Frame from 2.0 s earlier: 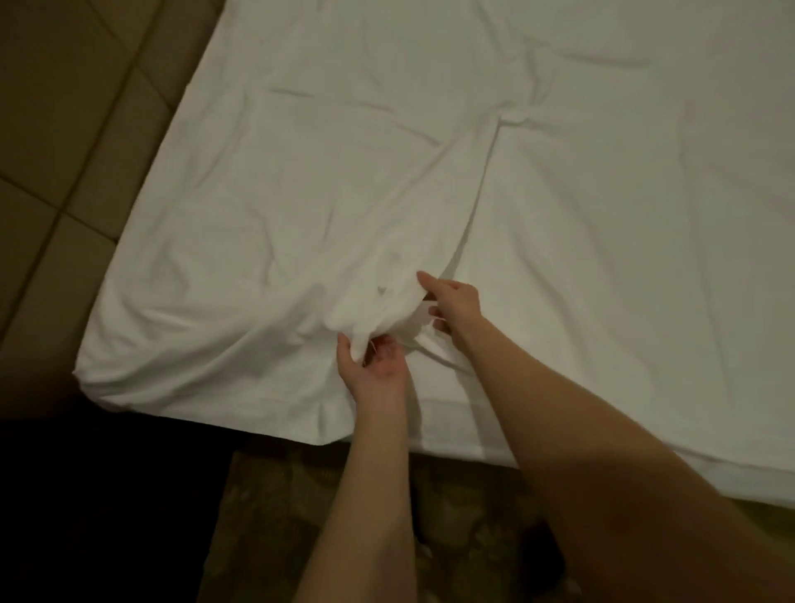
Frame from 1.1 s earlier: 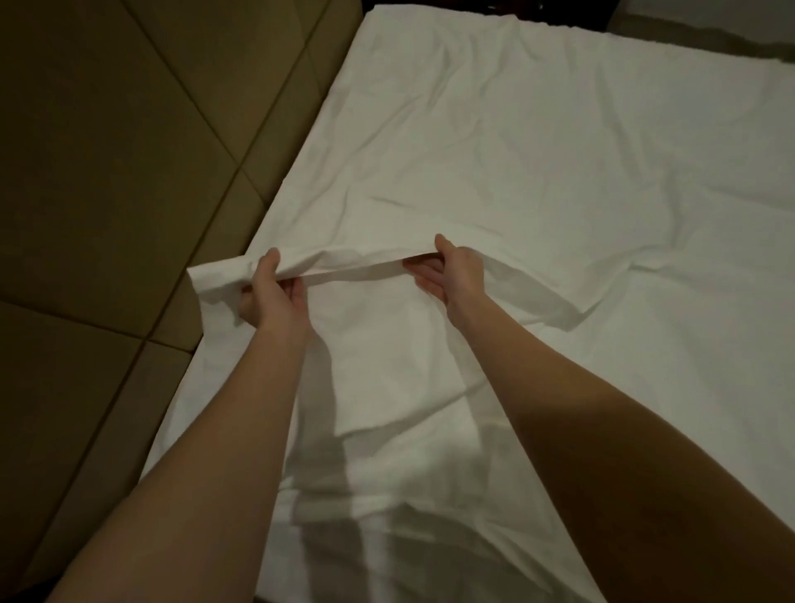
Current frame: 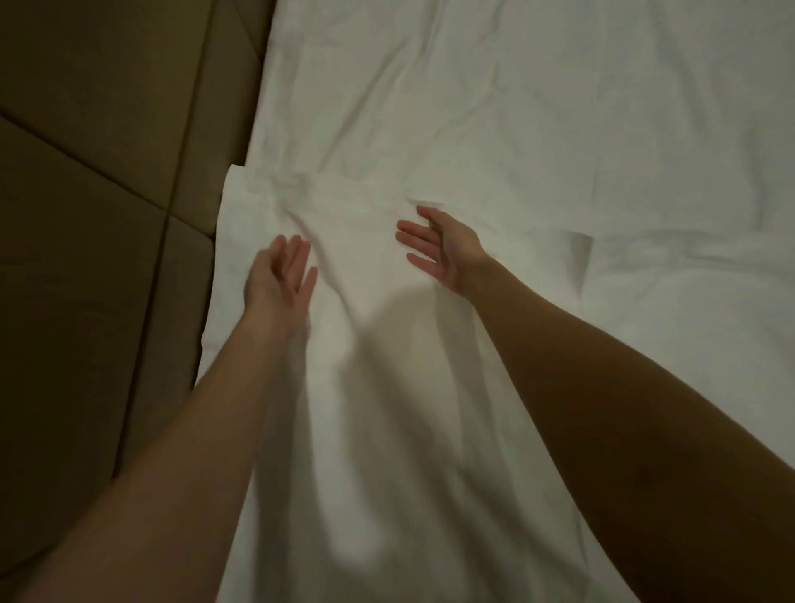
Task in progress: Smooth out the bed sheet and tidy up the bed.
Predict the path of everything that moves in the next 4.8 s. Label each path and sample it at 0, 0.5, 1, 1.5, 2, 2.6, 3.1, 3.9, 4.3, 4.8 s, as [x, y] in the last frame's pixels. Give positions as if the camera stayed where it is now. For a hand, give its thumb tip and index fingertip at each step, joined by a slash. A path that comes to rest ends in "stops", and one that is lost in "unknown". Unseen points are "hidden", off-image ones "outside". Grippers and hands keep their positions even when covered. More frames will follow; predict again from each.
white bed sheet: [497, 274] [497, 274] [497, 274] [497, 274] [638, 502] [539, 521] [557, 537] [760, 545] [786, 540] outside
left hand: [276, 253]/[290, 242] [485, 288]/[498, 291] [428, 469]/[443, 469] outside outside outside outside outside outside outside/[646, 589]
right hand: [427, 213]/[414, 212] [599, 247]/[574, 263] [578, 410]/[563, 403] outside outside outside outside outside outside outside

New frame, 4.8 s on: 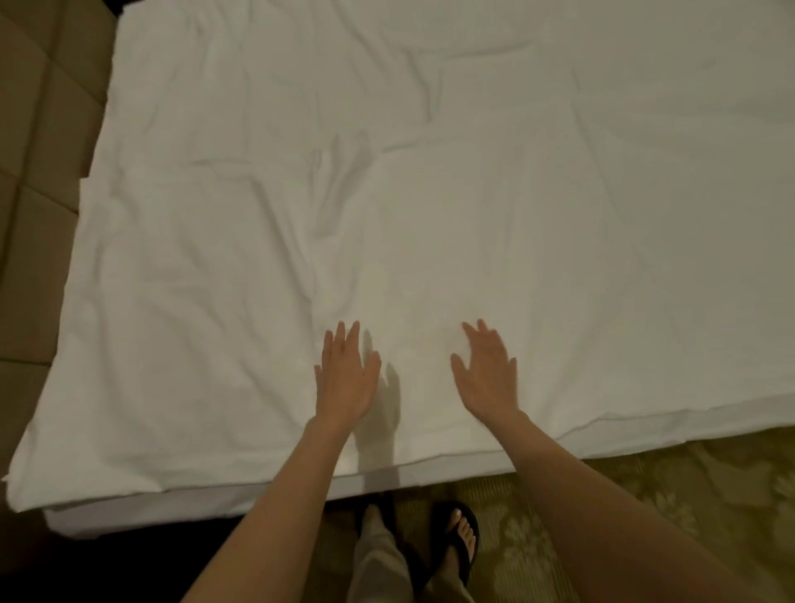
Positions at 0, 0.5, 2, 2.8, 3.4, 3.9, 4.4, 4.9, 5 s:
white bed sheet: [422, 224] [367, 192] [254, 168] [284, 193] [371, 204] [497, 177] [779, 104] stops
left hand: [371, 348]/[354, 321] [303, 224]/[290, 206] [115, 209]/[95, 212] [161, 189]/[143, 174] [359, 190]/[343, 169] [521, 203]/[498, 184] outside unknown
right hand: [458, 350]/[469, 321] [374, 214]/[389, 198] [184, 160]/[194, 151] [205, 150]/[216, 155] [412, 146]/[419, 131] [556, 191]/[560, 171] outside unknown

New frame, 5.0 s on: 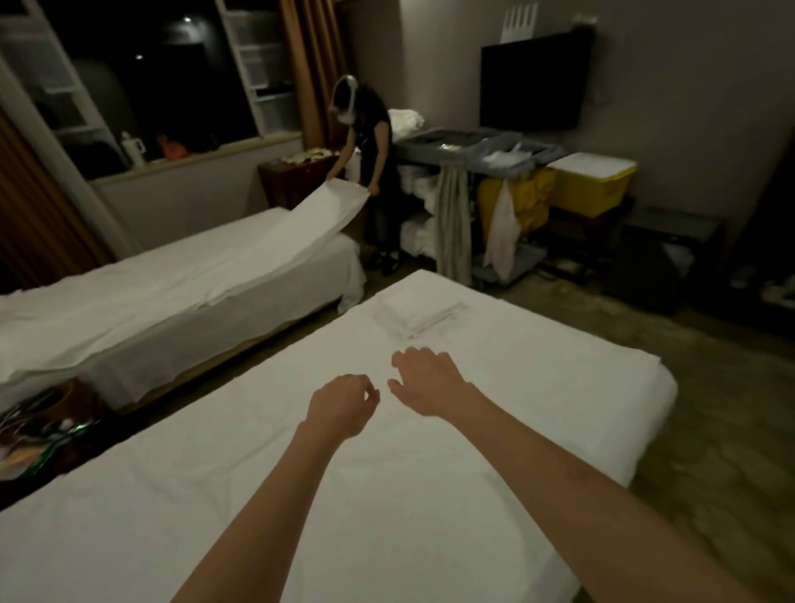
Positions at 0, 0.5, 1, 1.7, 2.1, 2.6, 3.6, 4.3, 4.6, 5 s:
white bed sheet: [385, 460] [385, 460] [385, 460] [385, 460] [385, 460] [385, 460] [385, 460] [507, 329] [507, 326] [513, 323]
left hand: [378, 385]/[369, 384] [583, 277]/[563, 279] [590, 288]/[574, 293] [610, 204]/[596, 209] [580, 225]/[567, 230] [561, 197]/[548, 202] [526, 243]/[522, 252] [534, 311]/[534, 310] [537, 316]/[537, 322] [553, 326]/[554, 334]
right hand: [389, 377]/[396, 361] [609, 356]/[609, 346] [613, 235]/[610, 231] [650, 261]/[643, 261] [597, 214]/[587, 214] [585, 227]/[573, 229] [522, 247]/[511, 251] [501, 302]/[494, 305] [501, 302]/[501, 303] [508, 303]/[508, 304]

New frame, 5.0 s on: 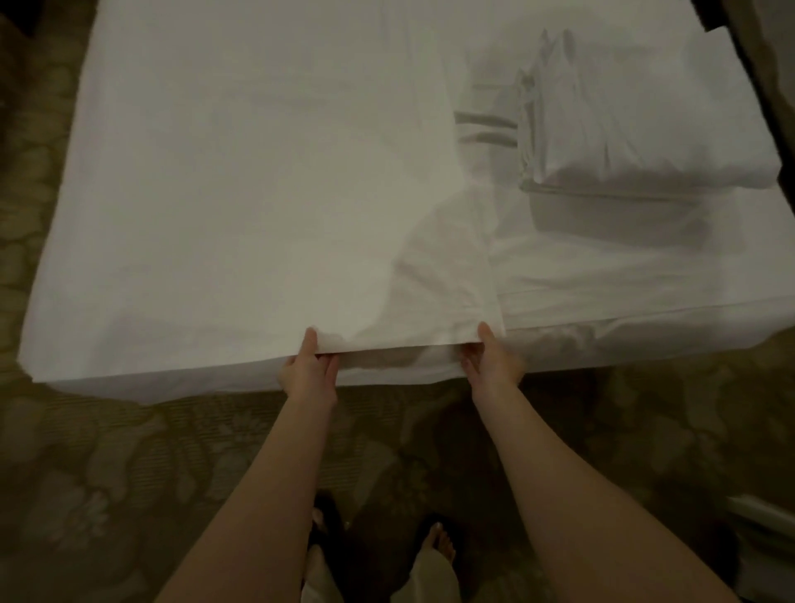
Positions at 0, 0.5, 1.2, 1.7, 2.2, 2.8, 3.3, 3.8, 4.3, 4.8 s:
white bed sheet: [360, 174] [362, 171] [366, 178] [362, 182] outside stops
left hand: [319, 330]/[318, 337] [297, 340]/[300, 343] [184, 348]/[192, 352] [156, 367]/[173, 370] [186, 318]/[181, 352] unknown
right hand: [473, 329]/[475, 335] [426, 329]/[429, 345] [376, 324]/[393, 339] [363, 332]/[381, 343] [247, 296]/[292, 305] unknown

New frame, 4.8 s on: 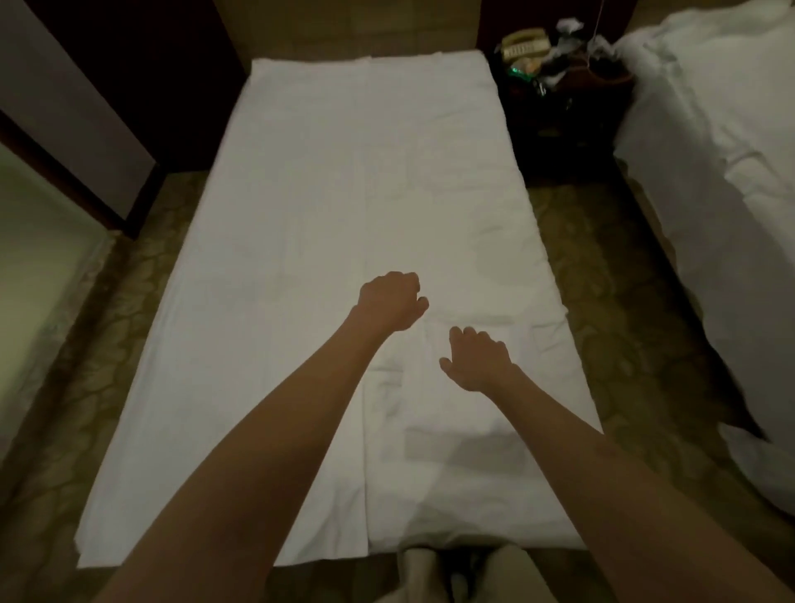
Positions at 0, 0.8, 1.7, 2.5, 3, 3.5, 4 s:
stack of folded white linens: [462, 379] [478, 384] [434, 364] [269, 402] [278, 393] stops
left hand: [424, 293]/[412, 284] [440, 355]/[402, 353] [394, 337]/[373, 343] [266, 401]/[244, 377] [270, 321]/[261, 301] [354, 190]/[343, 164] [469, 235]/[456, 209]
right hand: [440, 353]/[456, 335] [514, 356]/[534, 337] [468, 340]/[475, 342] [308, 384]/[333, 370] [288, 318]/[293, 297] [371, 135]/[383, 108] [516, 145]/[535, 119]

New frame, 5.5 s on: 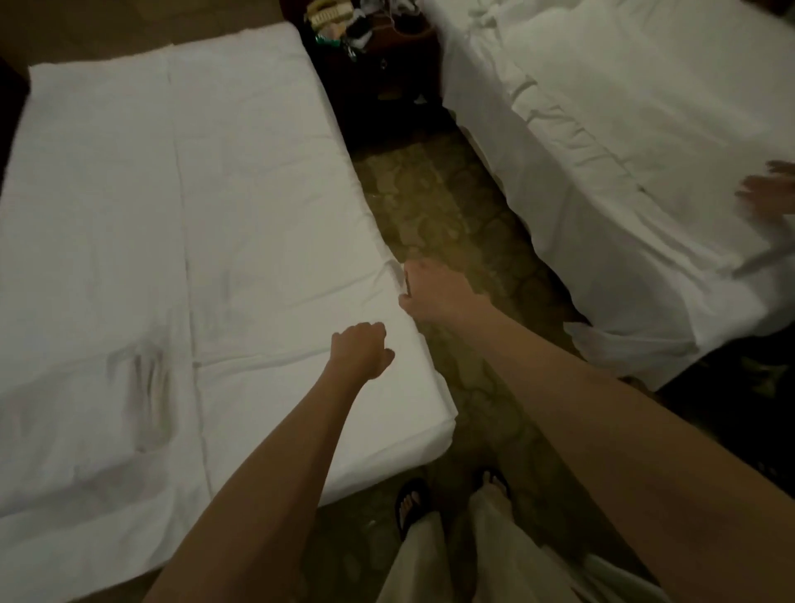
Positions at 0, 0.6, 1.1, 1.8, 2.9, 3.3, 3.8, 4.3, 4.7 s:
white bed sheet: [199, 261] [199, 261] [350, 348] [350, 350] [338, 336] [318, 324] [275, 317] [236, 334] [213, 346]
left hand: [389, 346]/[378, 332] [453, 390]/[443, 377] [455, 421]/[450, 408] [452, 414]/[448, 405] [443, 355]/[460, 357] [410, 350]/[405, 349] [362, 340]/[371, 344] [291, 393]/[302, 394] [268, 360]/[263, 363]
right hand: [400, 291]/[408, 275] [461, 393]/[466, 386] [484, 426]/[487, 426] [469, 422]/[471, 422] [448, 355]/[444, 357] [462, 336]/[450, 343] [366, 330]/[364, 337] [355, 305]/[352, 309] [301, 369]/[305, 380]

